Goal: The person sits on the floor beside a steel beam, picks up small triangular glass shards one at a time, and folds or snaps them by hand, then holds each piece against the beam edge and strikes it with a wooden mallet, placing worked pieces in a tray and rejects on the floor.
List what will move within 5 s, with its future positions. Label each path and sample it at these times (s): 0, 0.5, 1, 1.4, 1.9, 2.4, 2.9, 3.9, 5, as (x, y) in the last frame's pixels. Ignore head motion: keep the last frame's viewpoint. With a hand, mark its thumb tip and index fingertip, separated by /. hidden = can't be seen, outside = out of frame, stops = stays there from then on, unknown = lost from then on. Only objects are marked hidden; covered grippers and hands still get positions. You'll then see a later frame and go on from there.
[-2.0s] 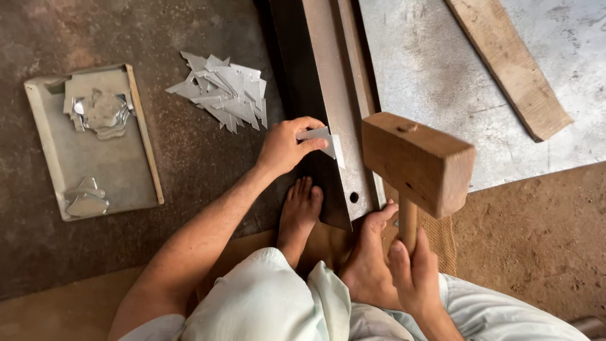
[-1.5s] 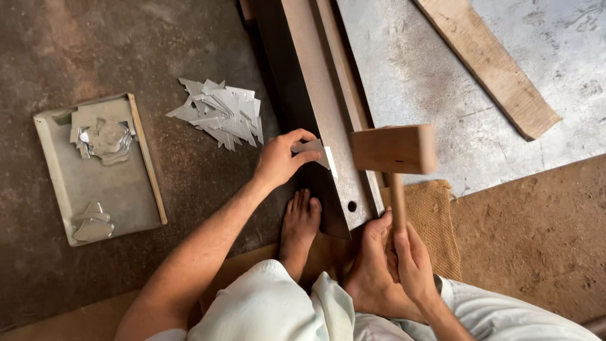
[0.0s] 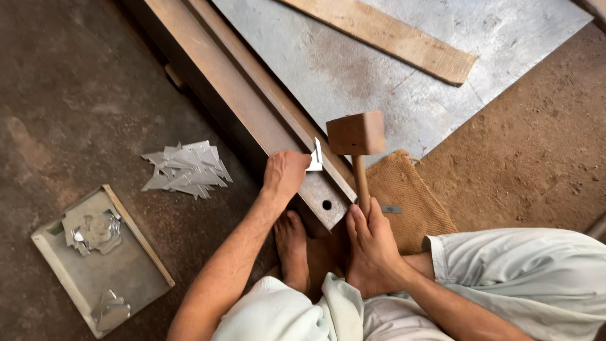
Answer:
wooden mallet: (357, 145) (336, 108) (328, 148) (340, 177) (348, 159) (335, 159) (378, 172) (365, 168) (334, 101)
small triangular metal piece: (315, 159) (315, 188) (289, 184) (290, 181) (288, 181) (289, 183) (311, 181) (334, 178) (213, 250)
left hand: (301, 157)/(303, 164) (318, 190)/(318, 181) (289, 186)/(289, 184) (289, 183)/(287, 179) (290, 183)/(287, 183) (291, 181)/(279, 180) (300, 186)/(295, 181) (321, 167)/(321, 171) (200, 167)/(163, 148)
right hand: (355, 205)/(353, 208) (331, 197)/(341, 185) (335, 212)/(341, 207) (370, 237)/(376, 242) (371, 220)/(370, 227) (371, 209)/(365, 220) (409, 229)/(412, 245) (379, 229)/(377, 237) (330, 179)/(333, 179)

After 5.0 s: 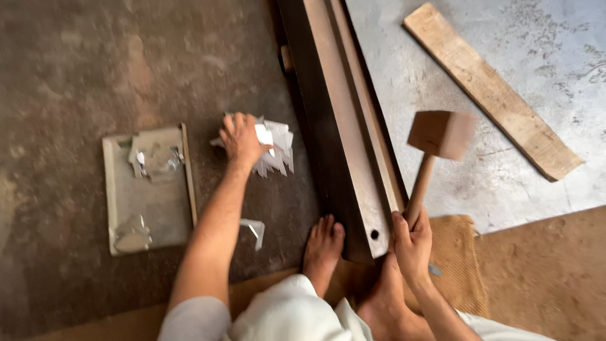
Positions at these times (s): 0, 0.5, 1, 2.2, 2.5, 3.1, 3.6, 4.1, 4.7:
wooden mallet: (437, 146) (408, 210) (417, 227) (396, 210) (402, 211) (420, 203) (451, 173) (399, 211) (434, 214)
small triangular metal piece: (263, 136) (348, 199) (350, 200) (349, 199) (345, 197) (381, 195) (391, 232) (347, 197) (350, 195)
left hand: (274, 149)/(253, 117) (343, 198)/(342, 188) (349, 201)/(346, 190) (353, 202)/(338, 188) (348, 201)/(336, 190) (368, 190)/(370, 196) (401, 239)/(400, 227) (345, 199)/(345, 200) (349, 197)/(348, 195)
right hand: (396, 216)/(398, 217) (404, 290)/(406, 291) (430, 306)/(420, 305) (422, 274)/(418, 287) (417, 275)/(412, 285) (400, 270)/(400, 271) (409, 254)/(422, 245) (388, 275)/(394, 275) (431, 294)/(435, 298)

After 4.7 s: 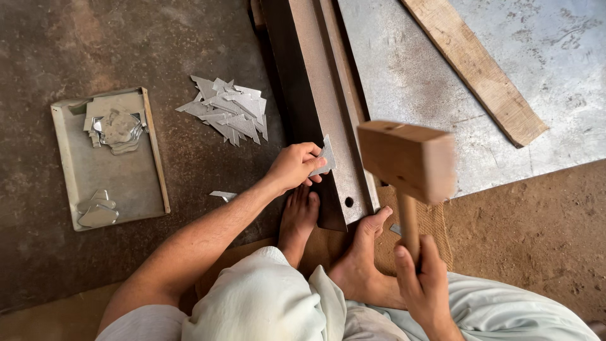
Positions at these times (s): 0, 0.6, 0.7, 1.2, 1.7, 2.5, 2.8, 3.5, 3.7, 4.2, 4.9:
wooden mallet: (405, 174) (383, 168) (384, 164) (360, 157) (383, 180) (397, 183) (402, 182) (360, 178) (358, 179) (364, 178) (386, 185)
small triangular metal piece: (325, 159) (325, 160) (322, 159) (323, 162) (325, 165) (376, 181) (375, 180) (229, 191) stops
small triangular metal piece: hidden hidden hidden hidden hidden hidden hidden hidden (235, 122) (314, 157) (320, 161)
left hand: (323, 160)/(322, 159) (323, 161)/(321, 162) (322, 161)/(320, 162) (325, 157)/(317, 158) (316, 175)/(311, 166) (359, 162)/(358, 165) (357, 161)/(357, 164) (239, 170)/(233, 157) (249, 130)/(225, 110) (308, 161)/(306, 147) (320, 164)/(317, 155)
right hand: (399, 250)/(402, 254) (390, 231)/(387, 237) (388, 229)/(382, 235) (388, 213)/(381, 225) (393, 242)/(388, 249) (389, 241)/(383, 247) (391, 239)/(383, 248) (364, 235)/(359, 238) (365, 236)/(364, 245) (373, 238)/(371, 249) (390, 251)/(383, 254)

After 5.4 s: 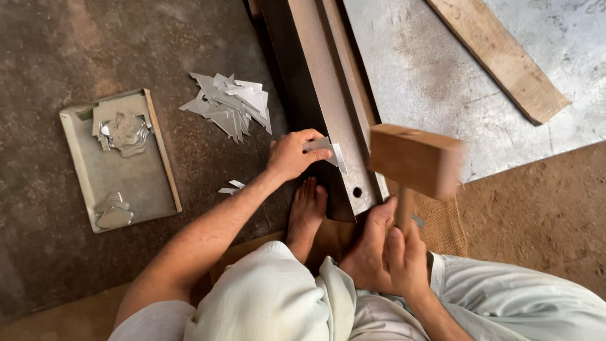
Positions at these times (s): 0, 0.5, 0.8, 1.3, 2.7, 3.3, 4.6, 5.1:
wooden mallet: (413, 172) (421, 154) (423, 153) (445, 164) (385, 171) (408, 148) (420, 172) (430, 176)
small triangular metal piece: (327, 151) (326, 149) (324, 147) (371, 154) (331, 149) (329, 150) (350, 159) (375, 168)
left hand: (331, 154)/(325, 144) (331, 155)/(313, 139) (332, 156)/(315, 138) (360, 146)/(356, 151) (326, 152)/(329, 152) (327, 154)/(327, 155) (338, 162)/(334, 156) (364, 156)/(364, 157)
right hand: (395, 227)/(391, 234) (404, 215)/(390, 222) (401, 210)/(390, 219) (408, 223)/(405, 225) (387, 232)/(388, 238) (395, 213)/(392, 212) (417, 233)/(415, 240) (403, 227)/(396, 236)

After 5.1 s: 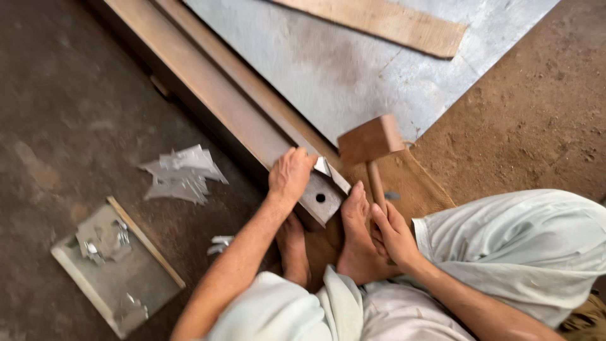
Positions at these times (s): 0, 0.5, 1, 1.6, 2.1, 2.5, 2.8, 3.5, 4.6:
wooden mallet: (371, 150) (363, 148) (319, 175) (325, 169) (344, 167) (340, 178) (342, 179) (353, 159) (327, 166)
small triangular metal piece: (322, 167) (324, 167) (248, 211) (241, 250) stops
small triangular metal piece: hidden hidden hidden (178, 195) (186, 199) (272, 179) stops
left hand: (309, 161)/(310, 162) (310, 160)/(313, 163) (240, 216)/(233, 210) (186, 197)/(164, 196) (184, 204)/(167, 198) (258, 179)/(257, 172) (271, 178)/(262, 170) stops
right hand: (371, 207)/(370, 218) (366, 207)/(366, 216) (345, 224)/(344, 224) (354, 215)/(354, 224) (365, 225)/(373, 226) (369, 232)/(374, 235) (368, 236)/(375, 240) (356, 219)/(359, 225) (360, 207)/(354, 213)

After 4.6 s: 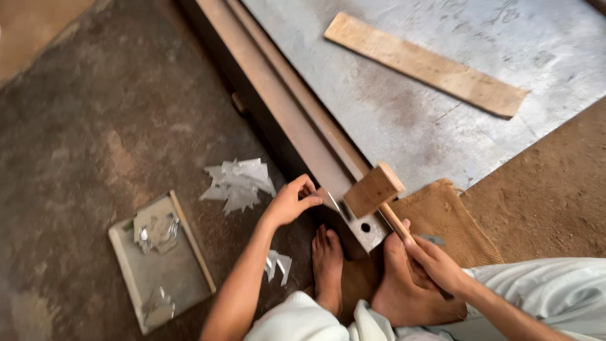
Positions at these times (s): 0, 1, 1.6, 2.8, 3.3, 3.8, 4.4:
wooden mallet: (378, 197) (397, 164) (384, 195) (371, 190) (376, 176) (447, 176) (409, 194)
small triangular metal piece: (326, 198) (376, 231) (336, 199) (334, 200) (331, 204) (372, 199) (374, 201)
left hand: (326, 196)/(316, 189) (378, 226)/(379, 215) (328, 200)/(329, 199) (330, 201)/(328, 204) (328, 203)/(325, 210) (362, 188)/(363, 190) (363, 190)/(363, 194)
right hand: (407, 243)/(399, 248) (395, 242)/(403, 230) (393, 249)/(400, 252) (406, 233)/(404, 247) (401, 221)/(405, 241) (434, 240)/(435, 248) (419, 246)/(415, 257)

